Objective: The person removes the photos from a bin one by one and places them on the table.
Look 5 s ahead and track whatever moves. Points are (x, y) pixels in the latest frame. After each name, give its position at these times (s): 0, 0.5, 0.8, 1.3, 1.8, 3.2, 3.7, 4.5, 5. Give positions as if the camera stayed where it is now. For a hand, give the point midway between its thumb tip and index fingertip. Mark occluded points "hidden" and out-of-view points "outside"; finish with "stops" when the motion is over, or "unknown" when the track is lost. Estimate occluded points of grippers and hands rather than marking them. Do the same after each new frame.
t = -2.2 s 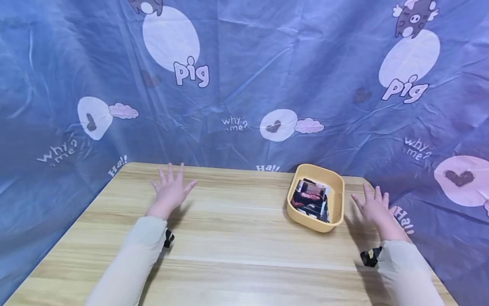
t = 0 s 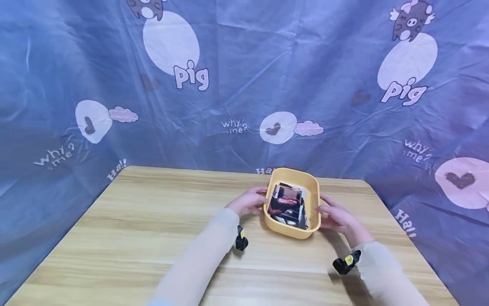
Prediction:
yellow plastic bin: (293, 203) (258, 212) (241, 218) (228, 221) stops
dark photo with red figure: (287, 202) (253, 211) (236, 217) (224, 221) (224, 220) (224, 215) (227, 208) (265, 181) (278, 188)
left hand: (274, 197) (238, 206) (218, 214) (203, 216) stops
right hand: (323, 203) (290, 210) (272, 214) (261, 209) (235, 205) (238, 208) (239, 203) (279, 180) (291, 187)

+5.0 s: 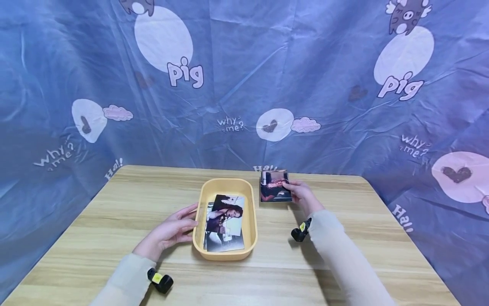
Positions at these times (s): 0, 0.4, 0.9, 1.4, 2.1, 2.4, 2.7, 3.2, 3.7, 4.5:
color photo of dark-haired woman: (225, 215) (225, 215) (225, 215) (225, 215) (225, 215) (225, 215) (226, 215) (219, 217) (222, 213) (229, 200)
right hand: (289, 184) (287, 186) (288, 185) (276, 179) (235, 200) (235, 205) (236, 207) (235, 213) (237, 209) (245, 197)

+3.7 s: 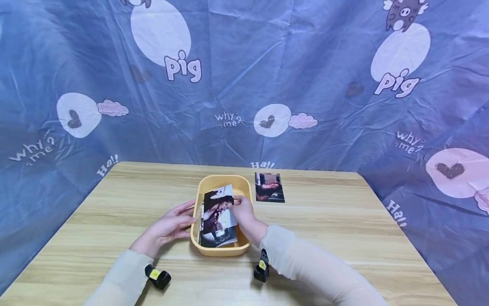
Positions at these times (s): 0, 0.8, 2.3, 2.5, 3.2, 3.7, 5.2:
color photo of dark-haired woman: (219, 209) (227, 196) (297, 183) (298, 185) (296, 188) stops
right hand: (234, 205) (243, 193) (314, 183) (316, 185) (317, 185) (310, 174) (231, 208)

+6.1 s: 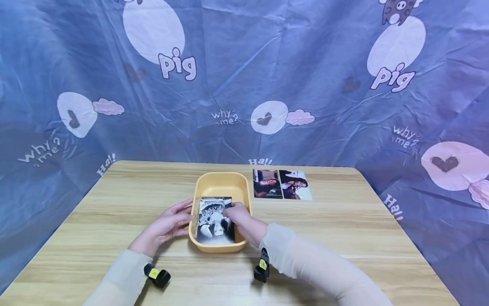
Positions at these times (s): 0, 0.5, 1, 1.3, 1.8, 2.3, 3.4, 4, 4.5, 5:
black-and-white portrait photo: (215, 222) (216, 219) (219, 211) (242, 189) (296, 172) (320, 183) (322, 187) stops
right hand: (231, 212) (230, 209) (232, 200) (256, 182) (313, 171) (336, 181) (344, 180) (318, 170) (263, 180) (233, 201)

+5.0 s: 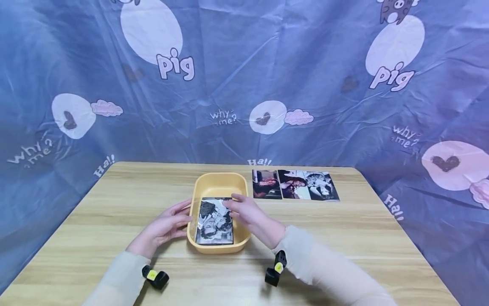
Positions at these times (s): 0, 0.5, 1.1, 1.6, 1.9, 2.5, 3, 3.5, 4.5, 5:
black-and-white photo: (215, 221) (215, 221) (213, 220) (213, 218) (213, 216) (217, 201) (263, 174) (312, 170) (349, 186) (347, 187)
right hand: (232, 201) (228, 211) (229, 215) (230, 211) (228, 211) (233, 199) (282, 178) (330, 176) (369, 193) unknown

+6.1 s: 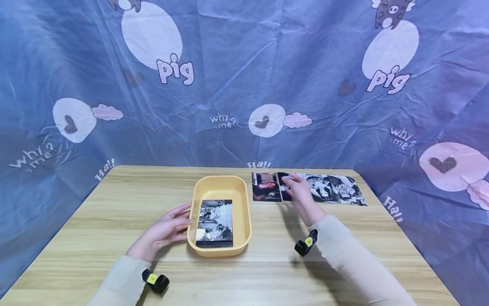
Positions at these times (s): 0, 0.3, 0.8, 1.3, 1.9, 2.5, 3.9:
black-and-white photo with yellow patch: (215, 221) (215, 221) (215, 221) (213, 221) (211, 216) (211, 213) (282, 196)
right hand: (292, 177) (257, 179) (220, 207) (228, 216) (230, 215) (227, 210) (303, 196)

